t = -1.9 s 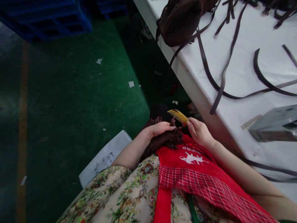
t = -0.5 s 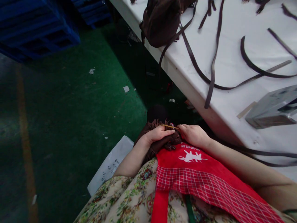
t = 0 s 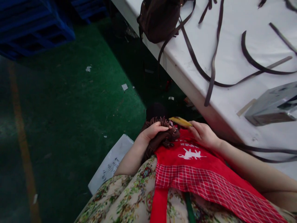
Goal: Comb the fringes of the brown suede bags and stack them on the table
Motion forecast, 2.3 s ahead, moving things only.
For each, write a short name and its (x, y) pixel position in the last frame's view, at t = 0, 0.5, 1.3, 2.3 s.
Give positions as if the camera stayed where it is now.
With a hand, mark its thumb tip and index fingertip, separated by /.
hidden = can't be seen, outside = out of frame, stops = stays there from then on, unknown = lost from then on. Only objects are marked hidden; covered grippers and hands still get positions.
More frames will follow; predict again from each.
yellow wide-tooth comb: (181, 122) (176, 124) (178, 122) (172, 124)
left hand: (169, 129)/(172, 128) (164, 133)/(172, 118) (165, 130)/(172, 123) (172, 129)/(173, 131)
right hand: (189, 128)/(186, 128) (185, 129)/(184, 127) (179, 136)/(177, 130) (179, 128)/(180, 129)

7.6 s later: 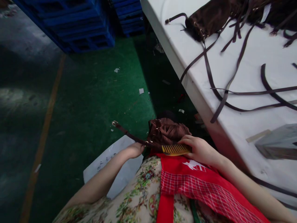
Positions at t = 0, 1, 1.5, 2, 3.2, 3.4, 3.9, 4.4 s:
yellow wide-tooth comb: (177, 149) (198, 120) (189, 113) (179, 115) (187, 116) (189, 115) (176, 127) (181, 122)
brown suede fringed bag: (168, 134) (158, 129) (160, 141) (161, 139) (167, 146) stops
left hand: (146, 150)/(145, 153) (154, 119)/(158, 118) (164, 133)/(166, 131) (173, 116)/(169, 123) (188, 140)/(182, 139) (185, 137)/(184, 138) (183, 135)/(182, 138) (182, 129)/(178, 137)
right hand: (186, 152)/(179, 145) (193, 128)/(189, 121) (181, 125)/(178, 115) (175, 126)/(174, 120) (182, 127)/(185, 128) (183, 122)/(185, 124) (181, 131)/(183, 134) (184, 126)/(186, 128)

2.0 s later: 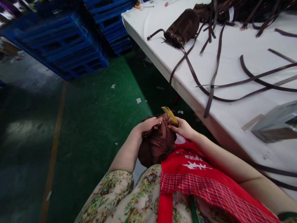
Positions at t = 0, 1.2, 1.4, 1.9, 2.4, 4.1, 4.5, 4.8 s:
yellow wide-tooth comb: (171, 116) (179, 116) (180, 114) (172, 128) (177, 122) (189, 118) (181, 129) (181, 124)
brown suede fringed bag: (157, 142) (165, 148) (166, 147) (164, 148) (165, 149) (165, 146) (164, 147) (163, 145)
left hand: (163, 119)/(162, 126) (183, 138)/(179, 139) (180, 136)/(180, 138) (178, 134)/(178, 138) (177, 129)/(175, 138) (176, 131)/(174, 134) (176, 133)/(175, 136) (170, 126)/(172, 128)
right hand: (168, 127)/(167, 122) (175, 127)/(179, 127) (177, 122)/(179, 124) (177, 132)/(179, 134) (180, 125)/(183, 127) (191, 122)/(192, 127) (186, 132)/(188, 135) (179, 135)/(179, 131)

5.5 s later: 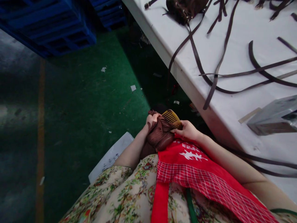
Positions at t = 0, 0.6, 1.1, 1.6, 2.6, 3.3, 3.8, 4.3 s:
yellow wide-tooth comb: (173, 120) (166, 130) (180, 119) (175, 114) (185, 122) (177, 124) (185, 115) (172, 127)
left hand: (158, 114)/(161, 117) (153, 103)/(149, 96) (173, 116)/(174, 120) (181, 134)/(182, 139) (180, 127)/(176, 139) (179, 126)/(174, 135) (177, 126)/(172, 134) (178, 133)/(178, 133)
right hand: (172, 132)/(170, 128) (170, 142)/(169, 141) (181, 131)/(181, 131) (174, 124)/(175, 123) (183, 124)/(185, 125) (179, 128)/(181, 129) (189, 120)/(190, 124) (180, 132)/(181, 130)

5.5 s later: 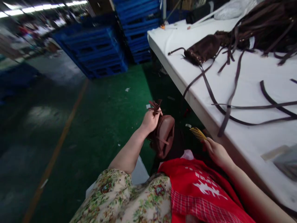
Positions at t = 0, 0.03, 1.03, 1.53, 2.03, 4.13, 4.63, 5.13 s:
yellow wide-tooth comb: (199, 134) (200, 133) (199, 133) (210, 126) (182, 129) (194, 141) (185, 143) (193, 146)
brown suede fringed bag: (162, 134) (161, 131) (180, 139) (179, 136) (173, 137) (176, 155) stops
left hand: (160, 111)/(164, 116) (156, 106)/(160, 112) (175, 117)/(175, 120) (171, 113)/(172, 115) (162, 119)/(165, 121) (193, 145)/(188, 152) (192, 149)/(193, 145) (190, 145)/(188, 153)
right hand: (204, 142)/(203, 145) (204, 141)/(203, 144) (194, 144)/(192, 132) (199, 135)/(201, 131) (179, 140)/(181, 135) (198, 144)/(199, 149) (193, 149)/(195, 150) (194, 148)/(197, 151)

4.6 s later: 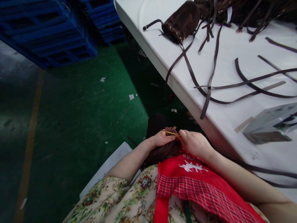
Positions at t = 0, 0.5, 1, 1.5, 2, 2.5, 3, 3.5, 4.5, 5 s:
yellow wide-tooth comb: (171, 133) (179, 133) (174, 132) (180, 124) (168, 134) (171, 133) (178, 126) (170, 135) (176, 124) (175, 124)
brown suede fringed bag: (163, 149) (165, 148) (162, 144) (162, 150) (161, 150) (161, 150) (159, 146) (157, 146) (158, 146) (159, 144)
left hand: (179, 138)/(179, 134) (176, 135)/(175, 143) (167, 131)/(168, 130) (172, 138)/(174, 139) (174, 141)/(176, 141) (174, 141)/(175, 139) (164, 132)/(166, 130) (160, 124)/(159, 124) (171, 136)/(172, 134) (171, 135)/(173, 132)
right hand: (179, 137)/(181, 138) (180, 134)/(183, 137) (180, 139)/(179, 141) (182, 129)/(184, 133) (176, 138)/(178, 138) (177, 134)/(178, 135) (179, 139)/(175, 131) (176, 145)/(172, 138) (172, 142)/(173, 133) (171, 138)/(171, 133)

